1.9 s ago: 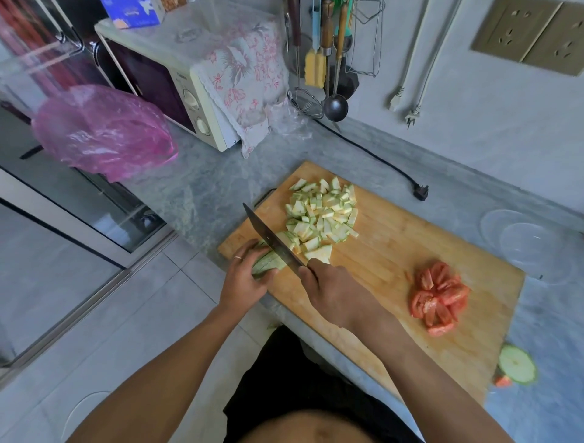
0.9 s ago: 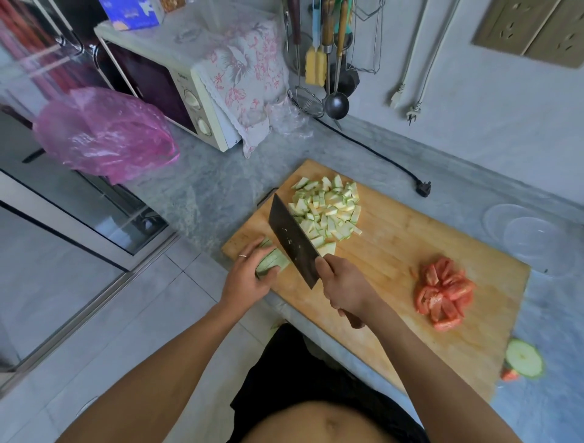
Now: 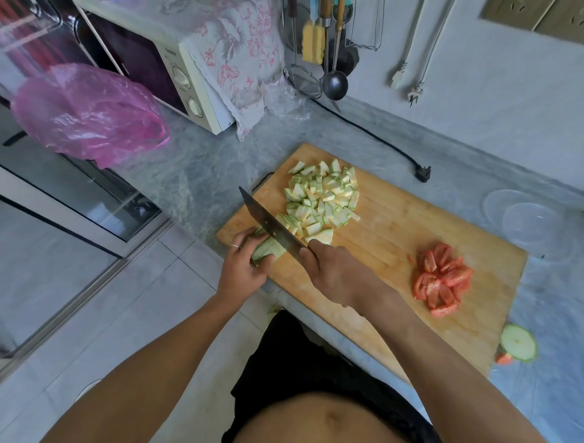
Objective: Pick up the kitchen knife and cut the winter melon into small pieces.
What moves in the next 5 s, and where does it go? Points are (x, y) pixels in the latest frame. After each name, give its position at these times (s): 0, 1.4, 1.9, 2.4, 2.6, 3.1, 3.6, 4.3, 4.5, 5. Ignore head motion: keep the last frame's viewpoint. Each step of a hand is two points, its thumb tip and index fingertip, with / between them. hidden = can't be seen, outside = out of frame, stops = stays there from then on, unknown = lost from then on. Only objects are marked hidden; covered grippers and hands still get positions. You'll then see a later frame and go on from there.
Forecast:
cleaver with wooden handle: (285, 237) (286, 243) (278, 241) (291, 246) (297, 248) (284, 251) (270, 243) (295, 246) (297, 242) (283, 246)
right hand: (304, 248)/(315, 266) (304, 255)/(316, 277) (296, 257)/(308, 274) (308, 250)/(313, 270) (314, 253)/(321, 275) (302, 258)/(312, 279) (285, 259)/(297, 271) (311, 247)/(315, 270) (313, 246)/(318, 269) (300, 257)/(313, 279)

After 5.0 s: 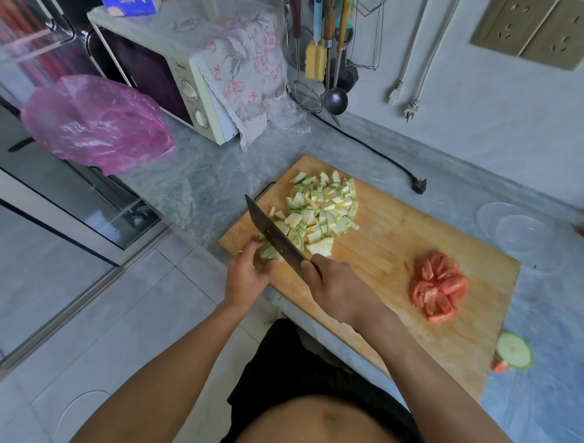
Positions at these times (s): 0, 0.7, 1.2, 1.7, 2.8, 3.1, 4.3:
right hand: (303, 260)/(316, 282) (303, 257)/(309, 276) (311, 253)/(318, 276) (299, 265)/(311, 285) (310, 257)/(315, 277) (302, 267)/(313, 284) (290, 267)/(302, 279)

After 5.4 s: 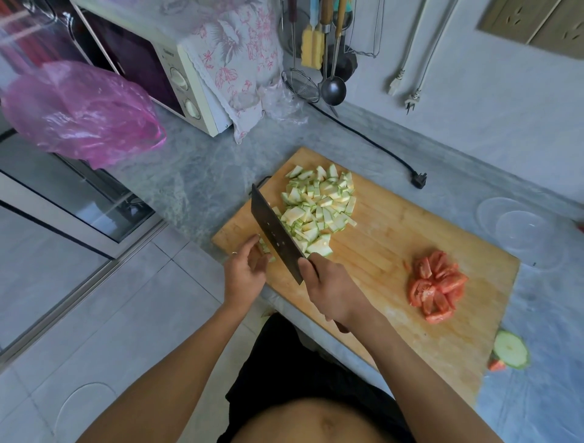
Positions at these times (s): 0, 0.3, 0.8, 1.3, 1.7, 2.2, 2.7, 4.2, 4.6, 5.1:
cleaver with wooden handle: (287, 248) (288, 254) (305, 233) (320, 232) (328, 234) (347, 224) (371, 221) (327, 243) (333, 237) (340, 236)
left hand: (268, 257)/(259, 237) (276, 260)/(262, 231) (282, 251)/(269, 238) (264, 236)/(263, 231) (275, 234)/(269, 228) (294, 212)/(296, 202) (329, 213)/(325, 205) (337, 223)/(347, 219) (336, 213)/(351, 214) (329, 215)/(326, 206)
right hand: (301, 258)/(312, 280) (303, 263)/(313, 283) (319, 239)/(326, 264) (336, 240)/(334, 262) (343, 244)/(341, 264) (360, 237)/(360, 259) (383, 237)/(380, 259) (331, 262)/(353, 238) (335, 260)/(355, 235) (342, 258)/(364, 239)

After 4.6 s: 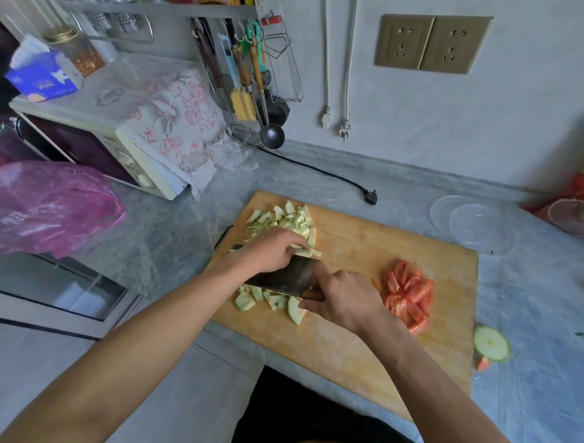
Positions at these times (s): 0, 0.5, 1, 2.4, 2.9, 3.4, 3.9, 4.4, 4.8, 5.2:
cleaver with wooden handle: (292, 277) (298, 274) (294, 274) (291, 256) (336, 246) (327, 258) (324, 236) (305, 230) (297, 223) (297, 211)
pile of chopped winter melon: (283, 239) (283, 239) (283, 239) (283, 239) (275, 252) (272, 250) (275, 252) (274, 263) stops
left hand: (294, 250)/(309, 248) (287, 255)/(283, 246) (247, 252)/(258, 241) (233, 216)/(239, 209) (309, 306)/(258, 258) (316, 319)/(318, 280) (285, 247)/(288, 237) (285, 217)/(297, 216) (272, 203)/(276, 200) (274, 210)/(277, 201)
right hand: (298, 299)/(313, 269) (304, 296)/(321, 271) (302, 298)/(319, 273) (303, 283)/(309, 272) (339, 262)/(337, 266) (331, 278)/(326, 282) (326, 253)/(326, 259) (314, 249)/(314, 250) (303, 243)/(306, 243) (304, 227)/(305, 232)

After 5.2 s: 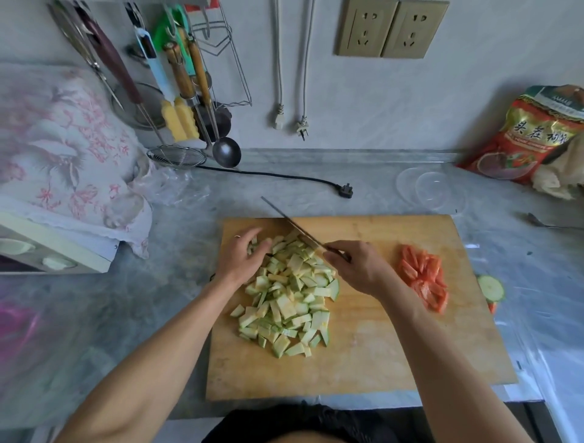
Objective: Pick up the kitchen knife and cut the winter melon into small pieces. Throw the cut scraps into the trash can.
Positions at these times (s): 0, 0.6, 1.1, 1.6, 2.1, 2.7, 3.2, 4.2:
cleaver with wooden handle: (308, 236) (344, 257) (348, 277) (346, 298) (357, 299) (402, 290) (403, 291) (542, 288)
pile of chopped winter melon: (288, 294) (287, 294) (288, 289) (287, 289) (281, 284) stops
left hand: (269, 239)/(263, 227) (264, 262)/(253, 245) (263, 299)/(246, 280) (315, 325)/(301, 289) (331, 330)/(331, 312) (371, 301)/(370, 283) (371, 297)/(371, 286) (506, 305)/(503, 296)
right hand: (325, 251)/(325, 256) (357, 285)/(352, 281) (355, 314)/(347, 311) (358, 327)/(348, 333) (376, 330)/(365, 335) (436, 317)/(424, 309) (446, 318)/(433, 307) (579, 336)/(569, 334)

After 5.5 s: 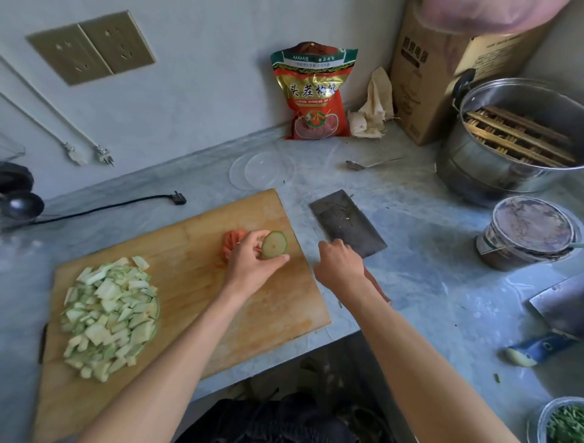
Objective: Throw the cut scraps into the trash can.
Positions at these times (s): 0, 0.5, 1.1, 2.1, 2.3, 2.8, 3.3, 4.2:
round winter melon end slice: (274, 244) (275, 249) (269, 256) (237, 290) (217, 336) outside outside outside
small red tomato scrap: (315, 260) (315, 260) hidden (293, 274) (273, 315) outside outside hidden
left hand: (288, 256)/(270, 234) (290, 259)/(270, 236) (284, 265)/(266, 242) (257, 300)/(238, 276) (239, 344)/(221, 316) outside outside outside
right hand: (323, 260)/(325, 254) (357, 264)/(357, 251) (322, 270)/(312, 257) (294, 277)/(295, 273) (276, 322)/(276, 316) outside outside outside

